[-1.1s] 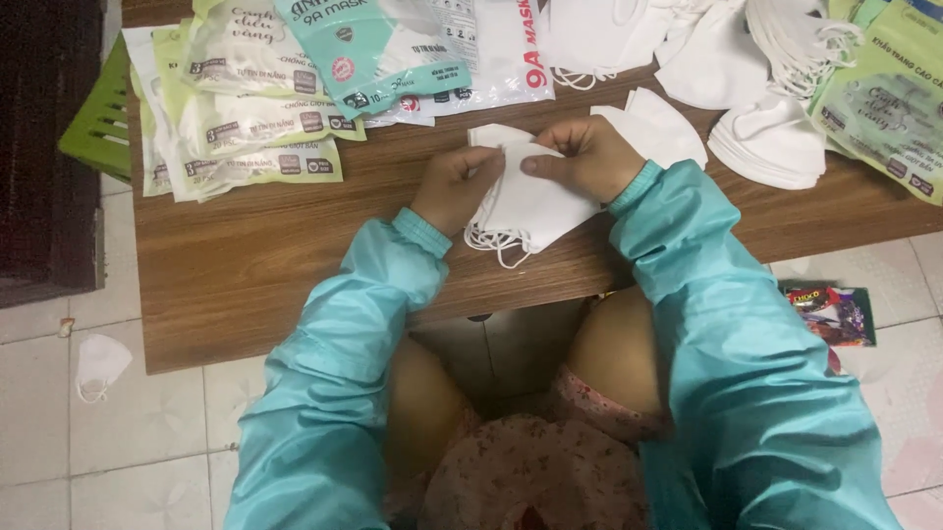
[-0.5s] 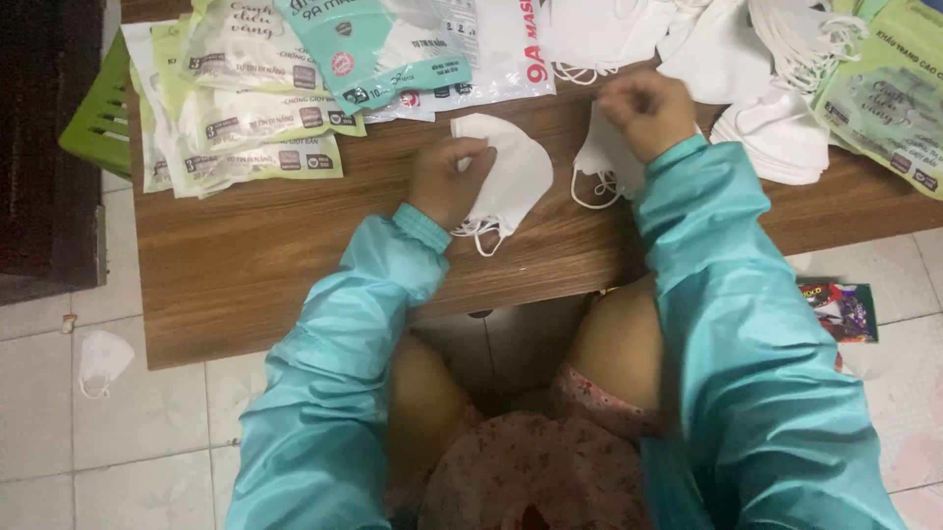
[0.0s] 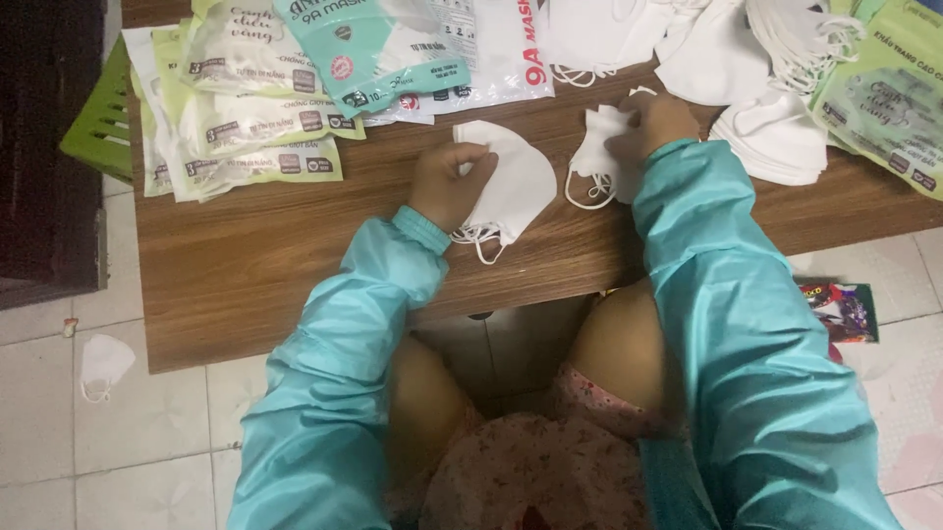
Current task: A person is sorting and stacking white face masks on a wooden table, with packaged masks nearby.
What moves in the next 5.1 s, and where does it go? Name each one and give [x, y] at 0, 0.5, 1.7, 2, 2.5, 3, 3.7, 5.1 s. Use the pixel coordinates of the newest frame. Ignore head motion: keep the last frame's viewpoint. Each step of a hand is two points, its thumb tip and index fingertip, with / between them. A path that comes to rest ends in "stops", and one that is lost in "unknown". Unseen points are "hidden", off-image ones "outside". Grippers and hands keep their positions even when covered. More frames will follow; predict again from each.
white folded face mask: [607, 152] [601, 147] [534, 200] [526, 193] hidden hidden hidden hidden
white folded face mask: hidden hidden [629, 142] [629, 142] [629, 142] [618, 161] [558, 193] [511, 188]
right hand: [615, 144]/[620, 110] [606, 136]/[615, 103] [519, 178]/[525, 174] [520, 177]/[521, 171] [660, 119]/[667, 105] [609, 157]/[628, 123] [559, 169]/[554, 167] [532, 149]/[527, 141]

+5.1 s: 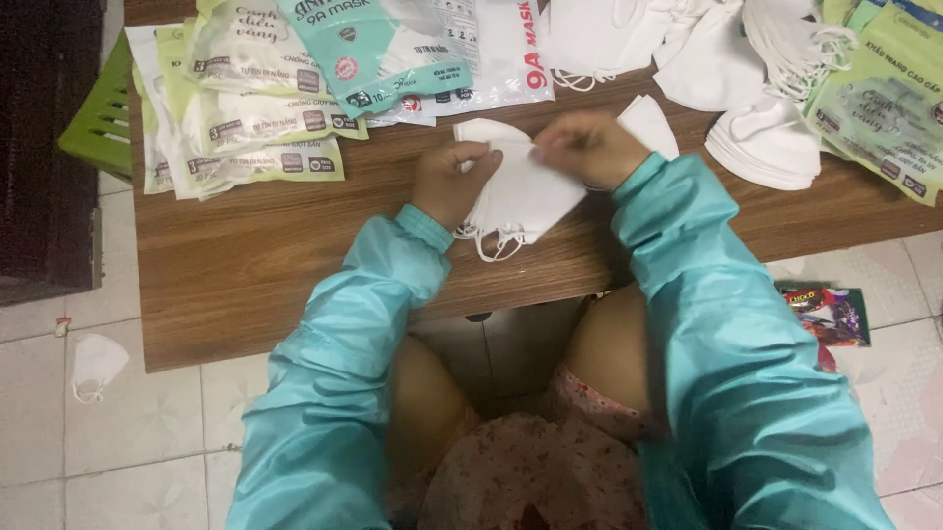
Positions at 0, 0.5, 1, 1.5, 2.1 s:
white folded face mask: [650, 128] [623, 146] [606, 170] [604, 172] [600, 119]
right hand: [537, 154]/[532, 146] [622, 141]/[652, 106] [608, 136]/[608, 124] [615, 140]/[613, 126] [628, 83]/[631, 77]

